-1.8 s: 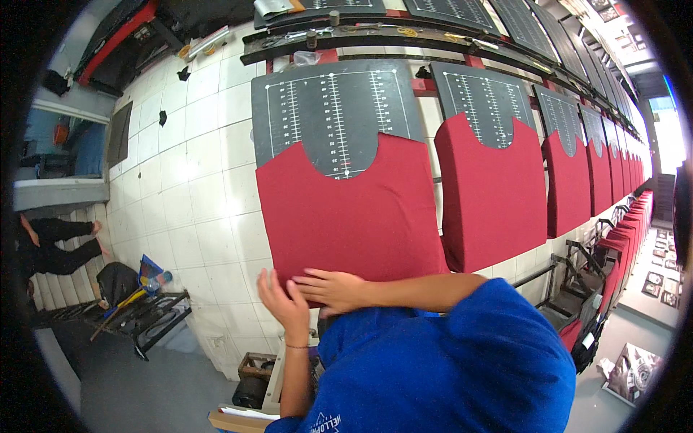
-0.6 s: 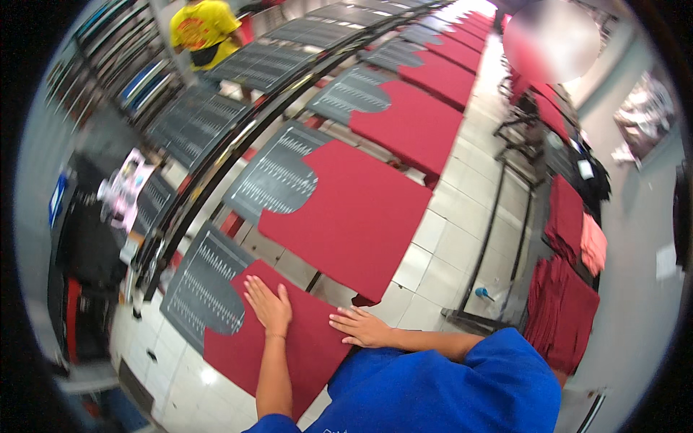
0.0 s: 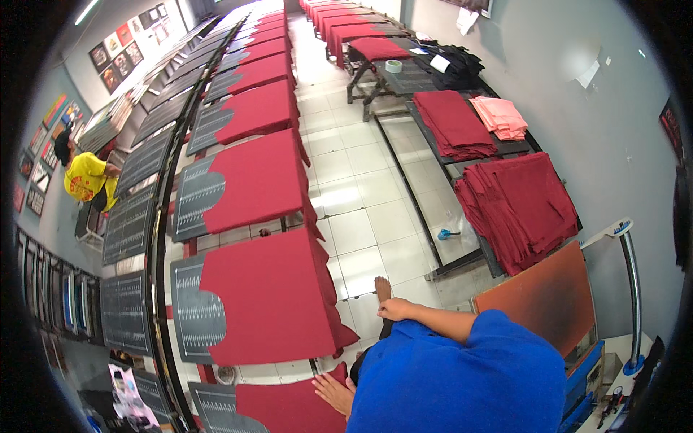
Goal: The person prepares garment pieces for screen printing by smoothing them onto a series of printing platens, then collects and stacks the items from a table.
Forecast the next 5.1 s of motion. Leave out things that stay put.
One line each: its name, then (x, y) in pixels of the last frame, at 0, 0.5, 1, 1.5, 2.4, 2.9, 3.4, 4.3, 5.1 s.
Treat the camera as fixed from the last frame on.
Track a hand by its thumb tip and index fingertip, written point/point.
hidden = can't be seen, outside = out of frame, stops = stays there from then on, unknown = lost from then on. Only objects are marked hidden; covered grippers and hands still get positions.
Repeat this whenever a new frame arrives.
thin stack of maroon fabric pieces: (381, 48) (381, 48) (381, 48) (381, 48) (381, 48) (382, 51) (383, 48) (369, 60) (380, 56)
left hand: (347, 376)/(325, 371) (320, 257)/(301, 248) (332, 167)/(330, 165) (374, 98)/(374, 100) (367, 59)/(369, 63) (367, 59)/(371, 64) (374, 61)/(373, 50) (346, 55)/(348, 58) (395, 51)/(395, 49)
right hand: (377, 314)/(380, 310) (378, 213)/(379, 215) (421, 121)/(432, 115) (420, 108)/(436, 104) (463, 123)/(465, 132) (418, 113)/(430, 110) (421, 113)/(432, 110) (428, 119)/(443, 116) (424, 115)/(440, 110)

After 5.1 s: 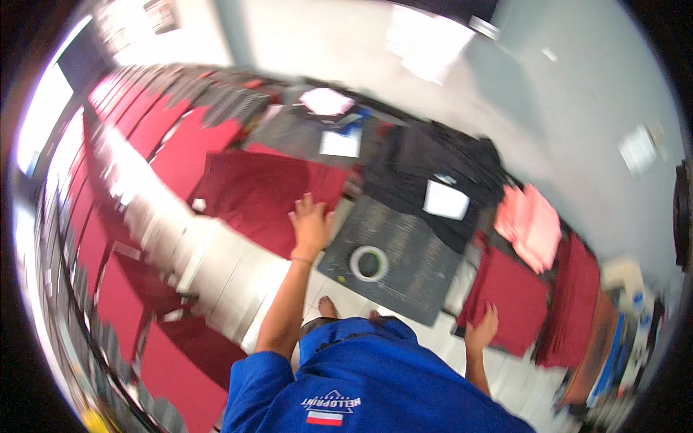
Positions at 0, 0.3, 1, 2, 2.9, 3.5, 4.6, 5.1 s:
thin stack of maroon fabric pieces: (269, 198) (269, 198) (269, 198) (269, 198) (276, 195) (266, 184) (125, 293) (159, 352)
left hand: (330, 215)/(321, 205) (431, 293)/(432, 285) (488, 319)/(491, 310) (476, 298)/(462, 297) (301, 238)/(282, 238) (239, 201)/(247, 194) (96, 296)/(104, 297) (141, 375)/(143, 372)
right hand: (473, 321)/(492, 305) (514, 314)/(511, 315) (537, 327)/(528, 315) (480, 330)/(494, 320) unknown

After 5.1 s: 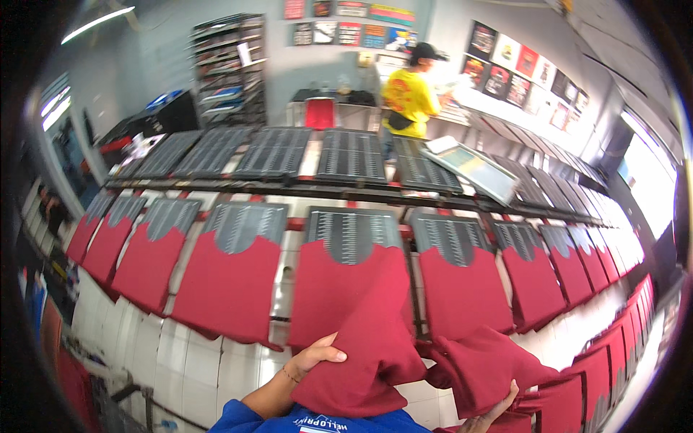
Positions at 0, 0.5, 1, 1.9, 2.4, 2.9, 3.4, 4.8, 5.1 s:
thin stack of maroon fabric pieces: (366, 355) (114, 329) (53, 323) (34, 256) (44, 221) (61, 182) (92, 151) (188, 99) (213, 94)
thick stack of maroon fabric pieces: hidden (271, 290) (113, 255) (68, 243) (74, 237) (86, 207) (109, 174) (187, 135) (204, 136)
left hand: (340, 357)/(359, 335) (123, 348)/(135, 326) unknown

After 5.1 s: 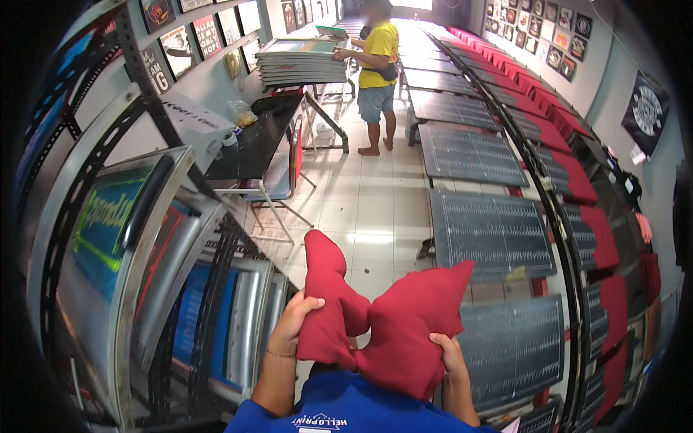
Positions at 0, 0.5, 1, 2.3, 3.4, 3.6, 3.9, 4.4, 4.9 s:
thin stack of maroon fabric pieces: (329, 305) (306, 131) (257, 135) (257, 135) (257, 135) (257, 135) (257, 135) hidden hidden
thick stack of maroon fabric pieces: (414, 327) (430, 232) (409, 162) (289, 153) (442, 143) (459, 158) (459, 158) (459, 165) (469, 194)
left hand: (320, 300)/(327, 286) (286, 110)/(293, 110) (265, 164)/(256, 171) (276, 157)/(279, 159) (410, 95)/(416, 100) (402, 56)/(412, 60) (411, 66)/(421, 72) (419, 73)/(430, 78) (423, 76)/(435, 81)
right hand: (433, 336)/(434, 318) (438, 185)/(431, 192) (406, 117)/(403, 126) (304, 127)/(309, 123) (437, 116)/(442, 121) (437, 168)/(446, 173) (421, 153)/(431, 152) (427, 148)/(434, 148) (466, 215)/(470, 223)

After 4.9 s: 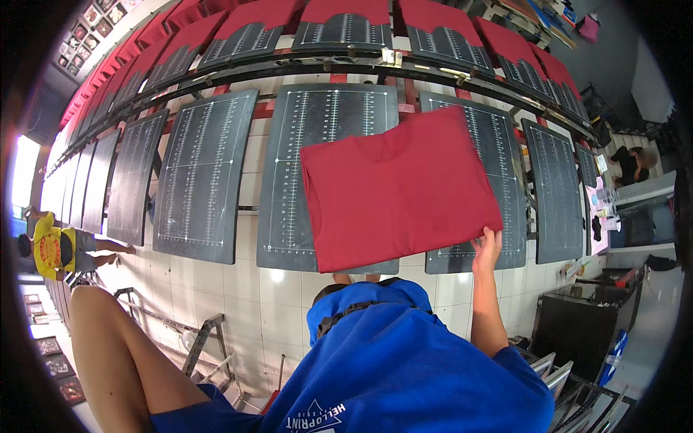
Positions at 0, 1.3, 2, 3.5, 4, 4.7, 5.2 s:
thick stack of maroon fabric pieces: (398, 192) (399, 192) (401, 192) (327, 243) (338, 240) (258, 298) (245, 286)
maroon garment piece: hidden hidden hidden (620, 208) (553, 218) stops
maroon garment piece: hidden hidden hidden hidden hidden (497, 219) (460, 182)
left hand: (323, 370)/(339, 330) (350, 201)/(379, 183) (387, 212)/(386, 209) (244, 219)/(262, 197) (349, 230)/(355, 239) (204, 322)/(209, 301) (221, 337)/(238, 301)
right hand: (487, 230)/(489, 224) (376, 219)/(385, 208) (402, 212)/(399, 213) (667, 203)/(672, 205) (403, 213)/(406, 201) (541, 106)/(543, 95) (245, 323)/(239, 311)

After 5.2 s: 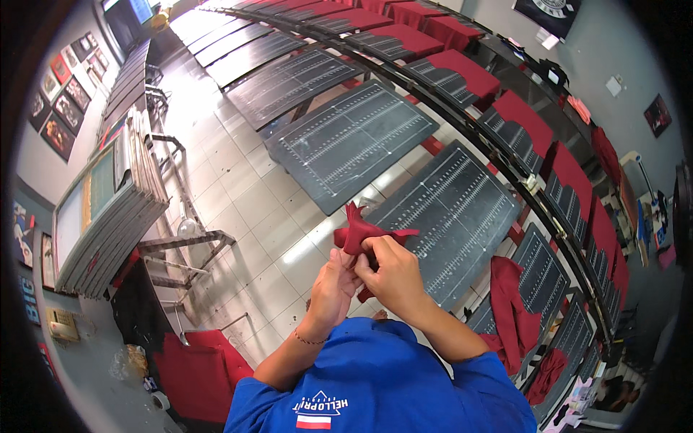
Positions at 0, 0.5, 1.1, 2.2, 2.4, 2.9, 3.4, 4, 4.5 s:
thick stack of maroon fabric pieces: (363, 236) (285, 241) (224, 217) (206, 120) (223, 116) (201, 86) (207, 72) (200, 94) (169, 59)
maroon garment piece: hidden hidden (444, 239) (305, 121) (305, 121) (305, 121) (305, 121) hidden hidden
maroon garment piece: hidden hidden hidden hidden hidden (336, 130) (317, 104) stops
left hand: (333, 249)/(367, 239) (284, 244)/(284, 234) (167, 211)/(170, 203) (188, 120)/(191, 125) (198, 113)/(201, 117) (200, 78)/(205, 78) (204, 76)/(205, 78) (137, 97)/(139, 94) (162, 54)/(165, 54)
right hand: (360, 257)/(366, 246) (297, 236)/(298, 236) (549, 246)/(546, 250) (235, 106)/(237, 109) (269, 67)/(271, 69) (338, 62)/(346, 61) (204, 75)/(207, 75) (348, 94)/(351, 98) (170, 53)/(173, 51)

